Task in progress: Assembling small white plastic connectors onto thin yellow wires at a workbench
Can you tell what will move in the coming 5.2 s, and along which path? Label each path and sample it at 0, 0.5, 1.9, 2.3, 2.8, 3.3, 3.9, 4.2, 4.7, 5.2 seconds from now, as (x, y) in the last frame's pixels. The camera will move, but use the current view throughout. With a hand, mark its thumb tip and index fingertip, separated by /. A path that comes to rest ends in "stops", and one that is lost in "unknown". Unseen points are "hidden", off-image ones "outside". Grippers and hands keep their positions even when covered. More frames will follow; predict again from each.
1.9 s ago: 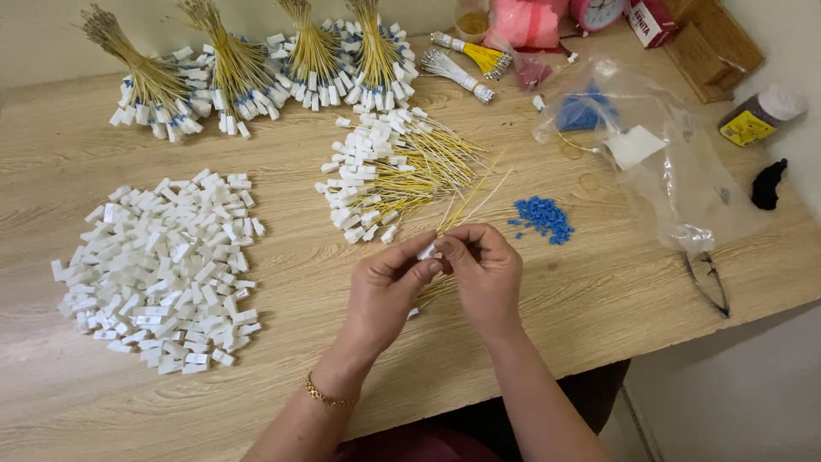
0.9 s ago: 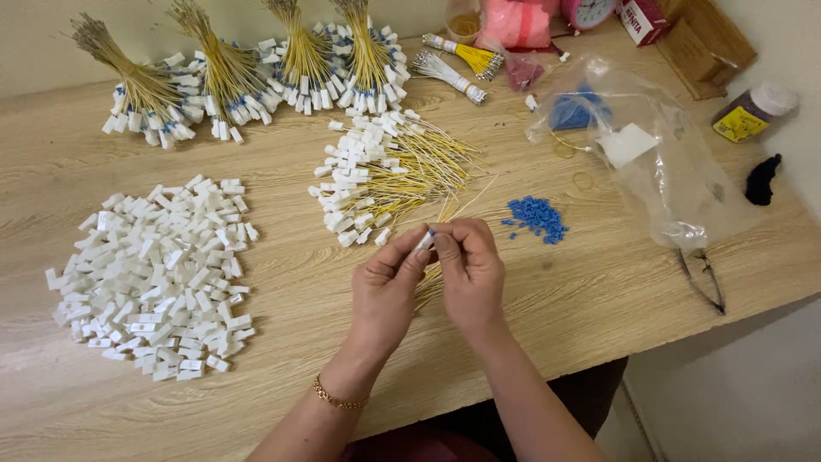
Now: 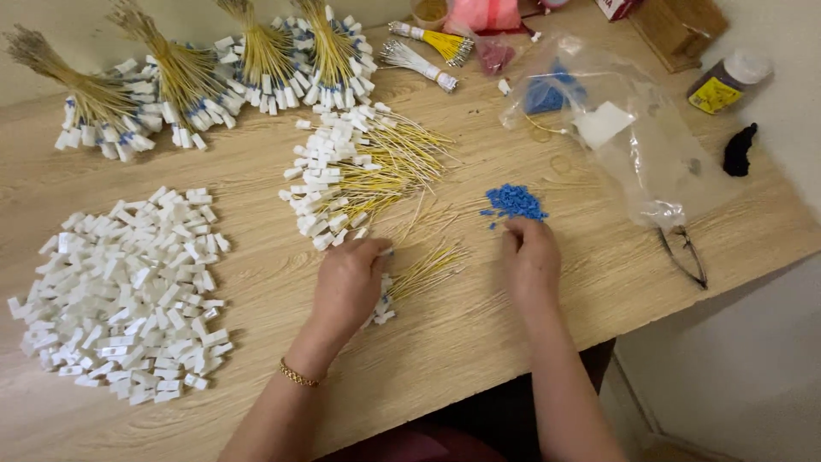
white connector with yellow and white wires: hidden hidden (354, 174) (398, 230) (396, 231) (396, 231) (395, 232) (400, 232) (393, 232) (377, 256)
left hand: (384, 256)/(390, 245) (359, 232)/(368, 221) (355, 187)/(357, 169) (389, 242)/(387, 221) (388, 245)/(382, 228) (387, 244)/(383, 229) (386, 240)/(384, 229) (392, 241)/(389, 229) (384, 237)/(383, 227) (381, 265)/(383, 254)
right hand: (509, 233)/(511, 225) (493, 230)/(502, 226) (436, 225)/(436, 218) (403, 233)/(404, 222) (403, 232)/(400, 223) (402, 243)/(398, 220) (402, 247)/(397, 226) (404, 244)/(401, 223) (400, 255)/(396, 225) (485, 220)/(487, 208)

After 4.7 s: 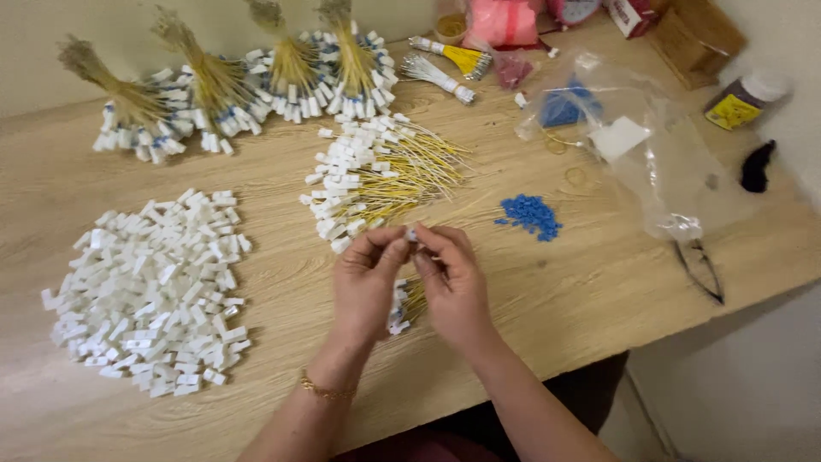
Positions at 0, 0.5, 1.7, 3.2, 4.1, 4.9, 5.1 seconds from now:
white connector with yellow and white wires: (412, 235) (395, 258) (382, 270) hidden hidden hidden hidden
left hand: (404, 239)/(403, 229) (400, 266)/(402, 255) (366, 165)/(367, 154) (403, 249)/(403, 229) (404, 250)/(403, 230) (407, 256)/(405, 233) (408, 256)/(407, 234)
right hand: (420, 256)/(417, 226) (500, 226)/(503, 215) (495, 227)/(494, 215) (420, 243)/(417, 236) stops

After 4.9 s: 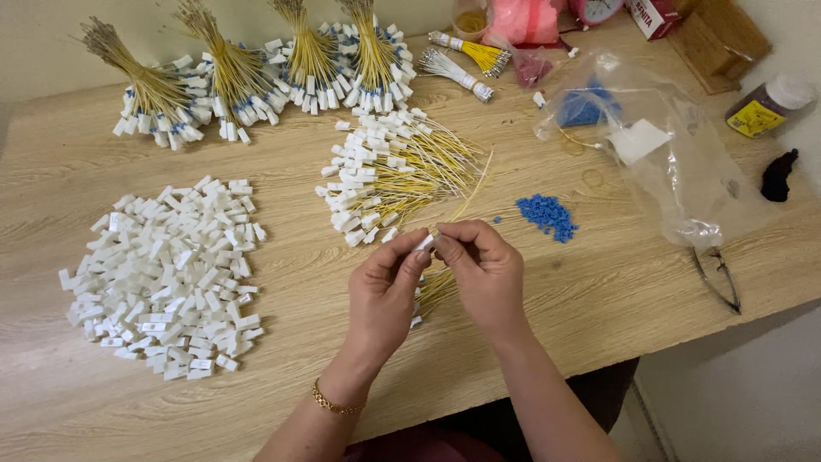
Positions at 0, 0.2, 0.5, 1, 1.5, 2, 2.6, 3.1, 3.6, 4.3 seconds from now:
white connector with yellow and white wires: (426, 243) (426, 241) (425, 240) (424, 238) (395, 262) (396, 261) (396, 261) hidden hidden hidden
white connector with yellow and white wires: hidden hidden hidden hidden hidden hidden (392, 222) (402, 215) (408, 223) (439, 236)
left hand: (425, 252)/(424, 229) (426, 252)/(425, 229) (421, 250)/(419, 230) (420, 245)/(421, 229) (404, 275)/(407, 259) (383, 240)/(383, 232) (392, 234)/(389, 225) (399, 220)/(403, 214) (412, 235)/(408, 210) (432, 243)/(439, 227)
right hand: (438, 235)/(440, 228) (441, 237)/(439, 227) (439, 241)/(434, 225) (440, 245)/(430, 230) (492, 221)/(504, 225) (489, 223)/(502, 223) (492, 223)/(502, 218) (498, 227)/(503, 223) (467, 230)/(461, 224) (455, 230)/(451, 221)

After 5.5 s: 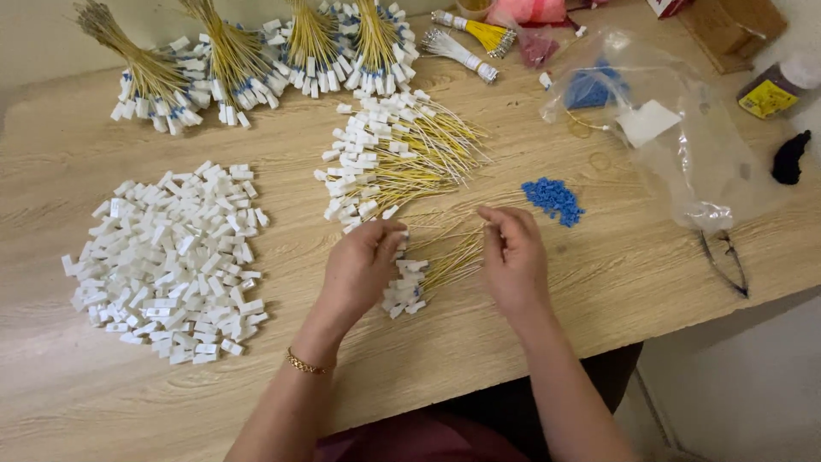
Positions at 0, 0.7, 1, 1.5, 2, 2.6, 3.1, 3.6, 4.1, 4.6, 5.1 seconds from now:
small bunch of wired connectors with blue clips: (430, 275) (435, 290) (462, 300) (626, 272) (644, 202) (652, 187) stops
left hand: (401, 233)/(406, 229) (415, 274)/(418, 267) (413, 274)/(418, 257) (425, 279)/(430, 261) (422, 283)/(425, 268) (413, 280)/(420, 265) (387, 226)/(384, 217) (396, 221)/(397, 220) (391, 225)/(388, 221) (387, 239)/(379, 227) (403, 234)/(399, 225)
right hand: (490, 231)/(481, 210) (445, 283)/(436, 269) (470, 290)/(465, 279) (640, 274)/(637, 264) (654, 215)/(650, 204) (653, 204)/(665, 193) (581, 242)/(580, 230) (556, 243)/(547, 228) (541, 233)/(554, 232) (527, 249)/(533, 248) (494, 253)/(494, 243)

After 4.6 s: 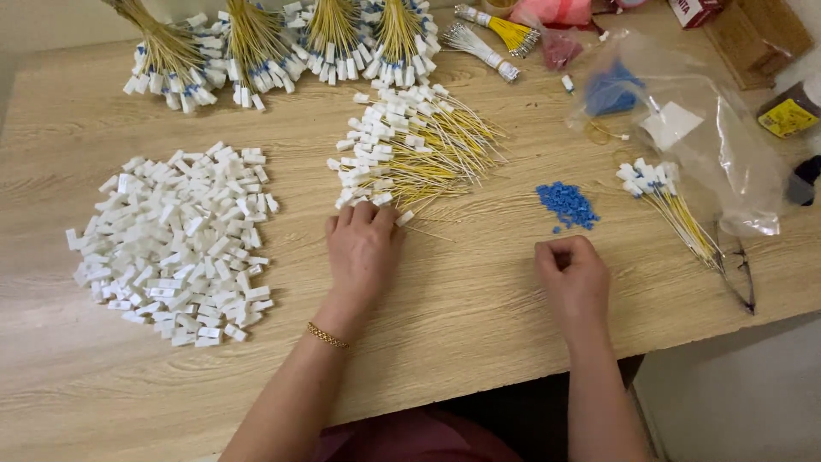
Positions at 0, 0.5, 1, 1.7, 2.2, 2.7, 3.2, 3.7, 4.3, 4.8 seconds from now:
white connector with yellow and white wires: hidden (413, 219) (416, 253) (443, 259) (444, 254) (441, 250) (439, 250) (425, 283) (414, 298) (414, 298)
left hand: (401, 232)/(393, 219) (417, 228)/(413, 218) (430, 258)/(424, 240) (441, 267)/(435, 250) (450, 266)/(444, 256) (439, 258)/(433, 251) (439, 260)/(435, 251) (422, 294)/(428, 277) (368, 240)/(358, 216) (353, 247)/(349, 236)
right hand: (541, 251)/(546, 251) (508, 253)/(508, 243) (455, 252)/(453, 247) (452, 257)/(449, 246) (450, 256)/(448, 244) (447, 259)/(442, 237) (441, 266)/(441, 237) (562, 231)/(564, 233) (555, 233)/(560, 242) (485, 249)/(486, 238)

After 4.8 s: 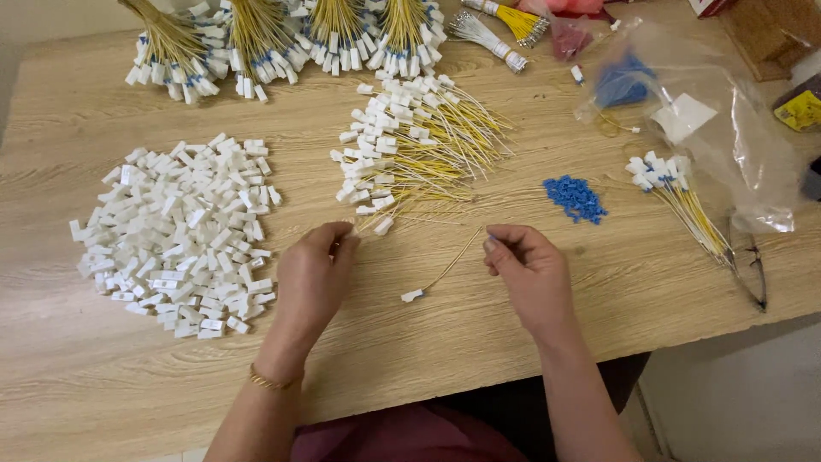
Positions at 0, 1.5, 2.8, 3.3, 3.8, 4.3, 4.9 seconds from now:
white connector with yellow and white wires: (349, 234) (422, 249) (427, 258) (428, 261) (429, 249) (435, 251) (436, 245)
tiny blue plastic clip: hidden (453, 244) (432, 253) (431, 258) (435, 244) (442, 246) (443, 240)
left hand: (356, 241)/(351, 230) (433, 260)/(424, 237) (442, 270)/(432, 246) (439, 273)/(428, 253) (444, 258)/(436, 238) (447, 262)/(442, 243) (454, 258)/(444, 235)
right hand: (489, 244)/(491, 233) (452, 247)/(453, 239) (444, 261)/(431, 245) (442, 271)/(431, 251) (447, 263)/(437, 234) (451, 259)/(440, 237) (453, 246)/(442, 233)

